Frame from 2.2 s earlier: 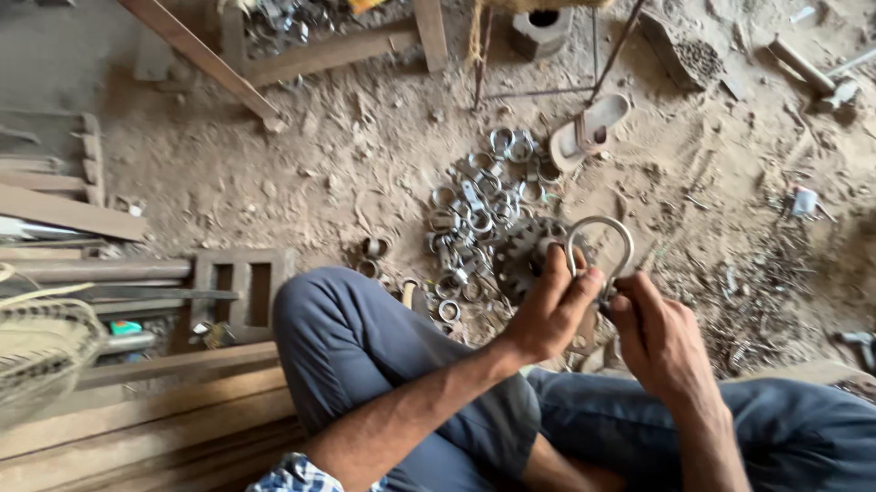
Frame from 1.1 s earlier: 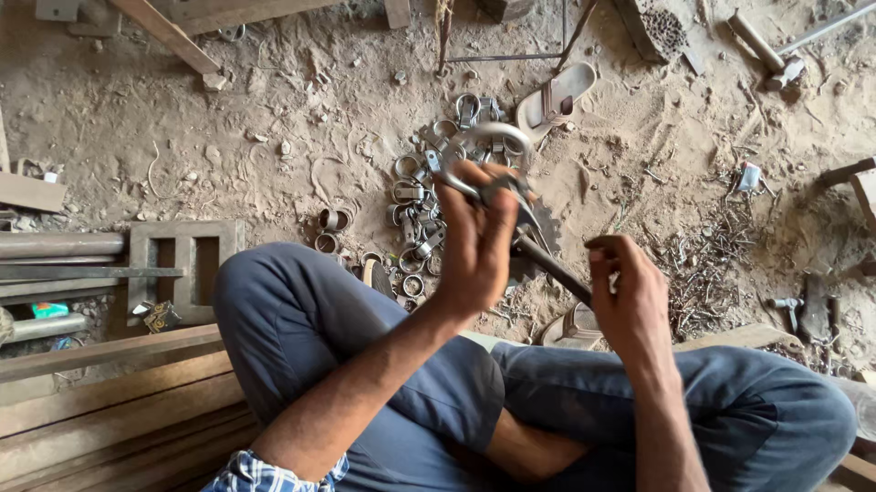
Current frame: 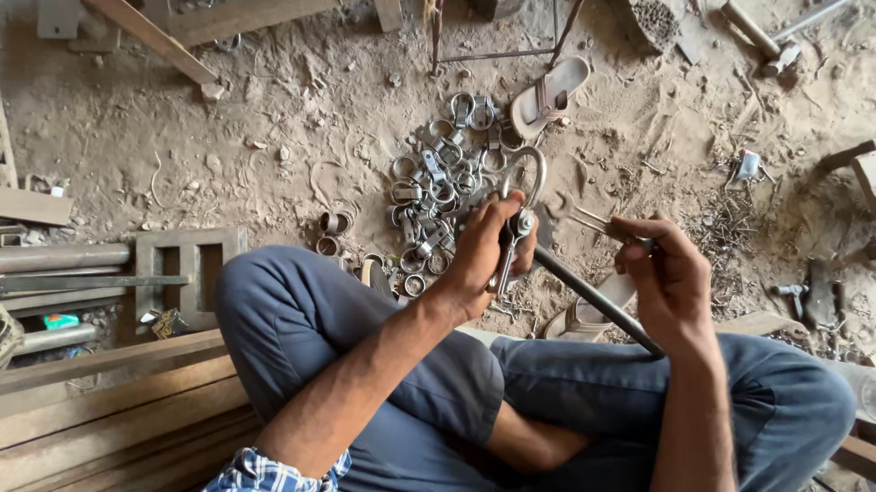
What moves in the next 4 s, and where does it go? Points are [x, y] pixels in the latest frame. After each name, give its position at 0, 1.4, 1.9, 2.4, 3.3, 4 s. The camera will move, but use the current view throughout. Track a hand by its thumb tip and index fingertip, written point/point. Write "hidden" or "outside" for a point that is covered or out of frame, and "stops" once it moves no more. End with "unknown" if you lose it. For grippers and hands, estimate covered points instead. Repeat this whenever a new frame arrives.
small open-ended wrench: [597, 224] [560, 261] [616, 223] [589, 239] [535, 248] [526, 257]
left hand: [515, 199]/[521, 220] [534, 206]/[502, 189] [537, 213]/[524, 198] [530, 222]/[543, 212] [477, 195]/[502, 202] [494, 185]/[496, 190]
right hand: [628, 250]/[616, 228] [574, 275]/[543, 276] [641, 250]/[633, 223] [618, 252]/[611, 227] [547, 261]/[549, 272] [539, 271]/[537, 309]

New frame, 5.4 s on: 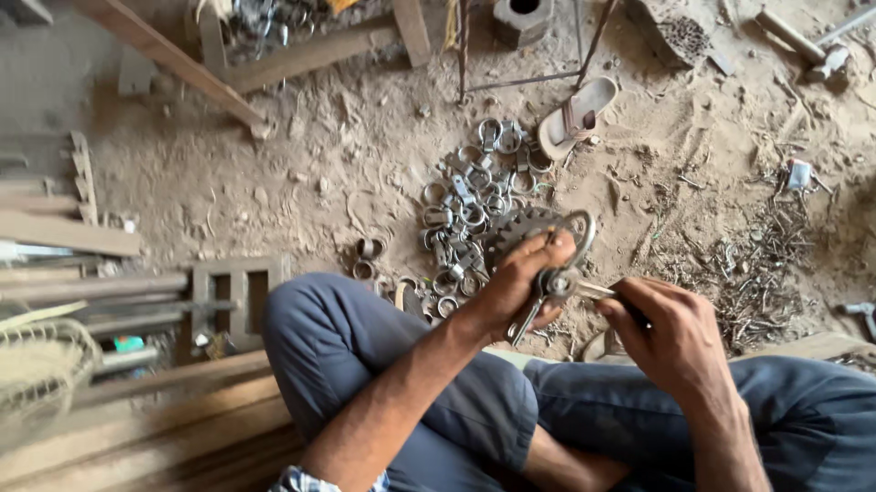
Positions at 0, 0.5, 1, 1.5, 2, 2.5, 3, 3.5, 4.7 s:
small open-ended wrench: [594, 290] [564, 282] [559, 293] [579, 276] [574, 277] [609, 277] [602, 289] [591, 288] [573, 280]
left hand: [568, 245]/[571, 257] [520, 220]/[522, 225] [540, 233]/[534, 225] [532, 214]/[527, 231] [524, 211]/[521, 219] [547, 229]/[570, 223] [569, 244]/[592, 250] [557, 239]/[587, 244] [552, 229]/[521, 179]
right hand: [601, 302]/[618, 303] [571, 300]/[569, 334] [575, 299]/[574, 352] [606, 287]/[613, 334] [583, 294]/[584, 324] [615, 289]/[625, 310] [602, 303]/[630, 310] [593, 298]/[615, 312] [585, 291]/[584, 336]

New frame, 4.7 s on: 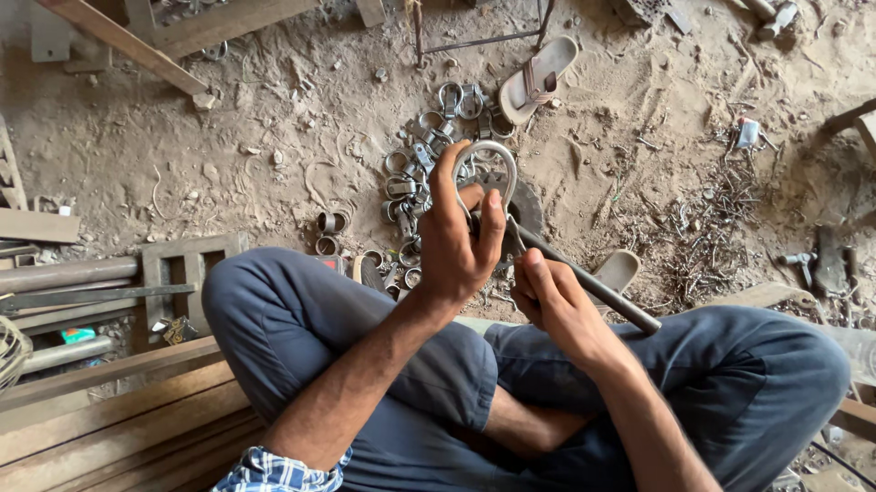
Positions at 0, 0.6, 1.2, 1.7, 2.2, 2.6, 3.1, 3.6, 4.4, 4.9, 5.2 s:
small open-ended wrench: [520, 243] [557, 234] [539, 247] [524, 239] [517, 241] [534, 244] [520, 242] [515, 257] [506, 281] hidden hidden
left hand: [493, 192]/[461, 141] [480, 177]/[489, 161] [503, 197]/[512, 198] [489, 185]/[490, 189] [492, 190]/[474, 187] [504, 193]/[502, 206] [498, 193]/[477, 187] [548, 222]/[515, 187] [417, 151]/[425, 161] [450, 175]/[456, 181] [460, 170]/[465, 178]
right hand: [531, 254]/[532, 298] [561, 245]/[576, 273] [538, 259]/[558, 270] [527, 256]/[537, 274] [517, 255]/[524, 289] [532, 256]/[549, 271] [522, 259]/[529, 294] [544, 249]/[553, 296] [522, 311]/[518, 294] [425, 426]/[416, 402] outside

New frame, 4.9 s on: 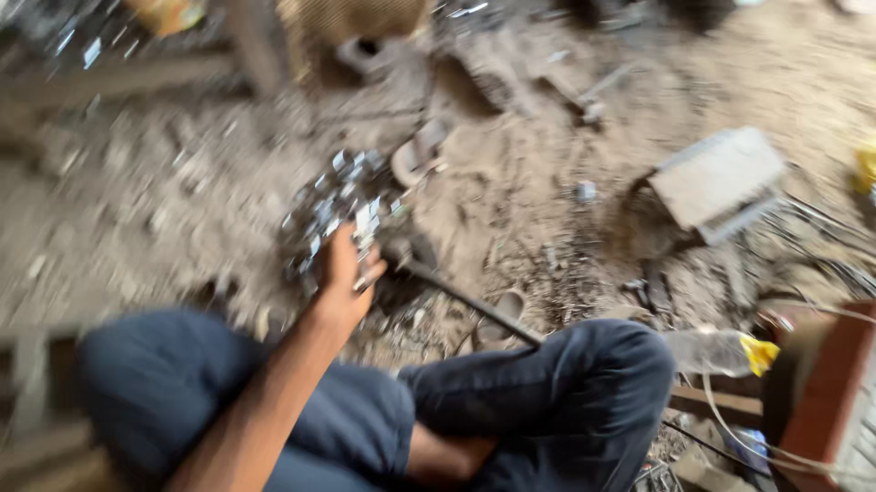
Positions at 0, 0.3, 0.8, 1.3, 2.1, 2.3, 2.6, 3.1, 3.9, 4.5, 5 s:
small open-ended wrench: hidden hidden hidden hidden [459, 264] [459, 267] [453, 275] [443, 275] [423, 282] [432, 272] [442, 249]
left hand: [355, 226]/[361, 231] [364, 221]/[369, 229] [358, 222]/[362, 235] [355, 221]/[359, 233] [378, 210]/[386, 223] [396, 223]/[409, 230] [414, 247]/[431, 257] [416, 253]/[431, 256] [385, 234]/[390, 231] [401, 232]/[395, 224] [388, 215]/[376, 204]
right hand: [347, 467]/[336, 446] outside outside outside [469, 285]/[455, 261] [461, 275]/[458, 254] [459, 284]/[455, 266] [456, 284]/[446, 271] [430, 301]/[426, 289] [448, 293]/[443, 280] [465, 271]/[451, 242]

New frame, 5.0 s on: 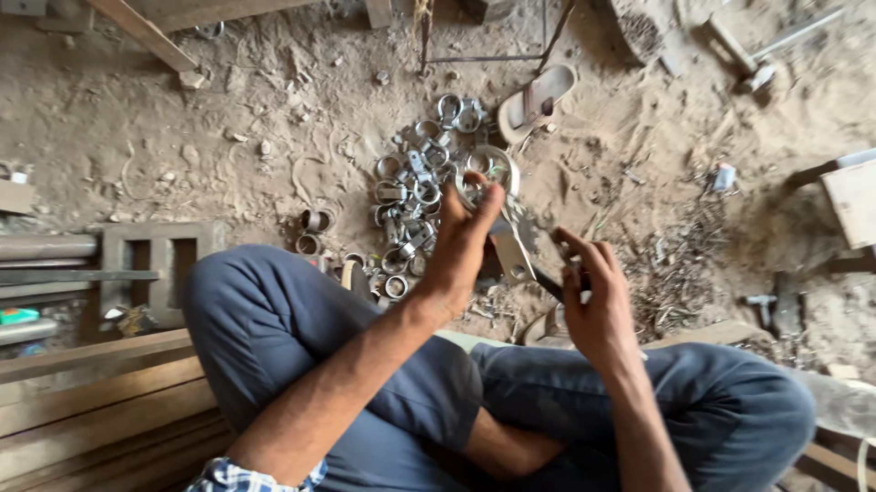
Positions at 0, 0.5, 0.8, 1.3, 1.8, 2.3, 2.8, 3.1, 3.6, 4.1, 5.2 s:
small open-ended wrench: [550, 239] [530, 236] hidden hidden hidden [534, 247] [534, 247] hidden hidden hidden hidden
left hand: [497, 191]/[483, 173] [502, 195]/[475, 145] [541, 236]/[518, 184] [534, 236]/[525, 232] [555, 249]/[538, 210] [494, 240]/[506, 242] [515, 246]/[523, 241] [553, 261]/[553, 252] [555, 268]/[541, 208] [561, 268]/[563, 217] [556, 255]/[553, 228]
right hand: [570, 266]/[561, 230] [540, 271]/[519, 232] [578, 248]/[566, 221] [550, 269]/[550, 251] [591, 253]/[570, 240] [639, 249]/[614, 250] [636, 250]/[606, 245] [578, 257]/[566, 251] [578, 258]/[578, 243] [588, 257]/[588, 243] [567, 270]/[582, 240]

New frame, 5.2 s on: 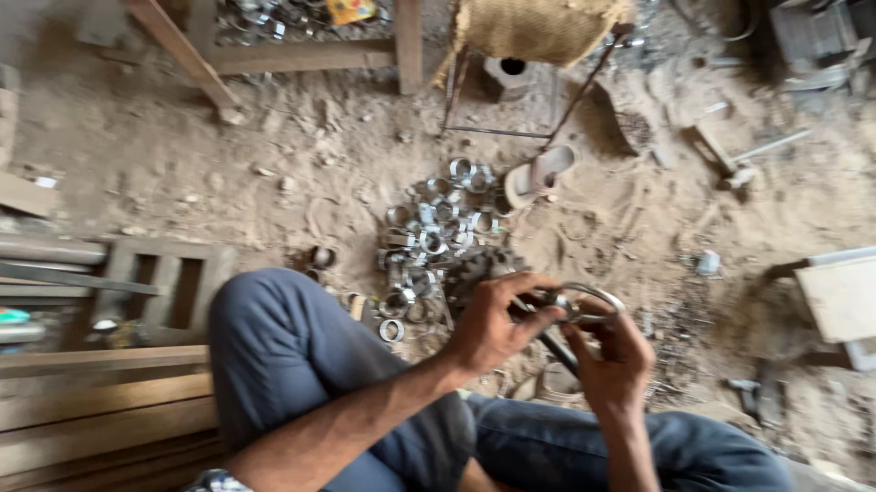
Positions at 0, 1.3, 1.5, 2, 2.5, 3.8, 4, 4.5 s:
left hand: [561, 314]/[559, 288] [566, 334]/[567, 302] [562, 325]/[558, 300] [559, 321]/[550, 314] [562, 317]/[548, 296] [558, 317]/[556, 304] [481, 241]/[478, 226] [488, 250]/[488, 234]
right hand: [568, 329]/[583, 303] [585, 322]/[581, 311] [573, 325]/[582, 309] [573, 331]/[579, 312] [595, 324]/[593, 325] [727, 324]/[696, 305] [794, 378]/[766, 327] [734, 342]/[692, 294]

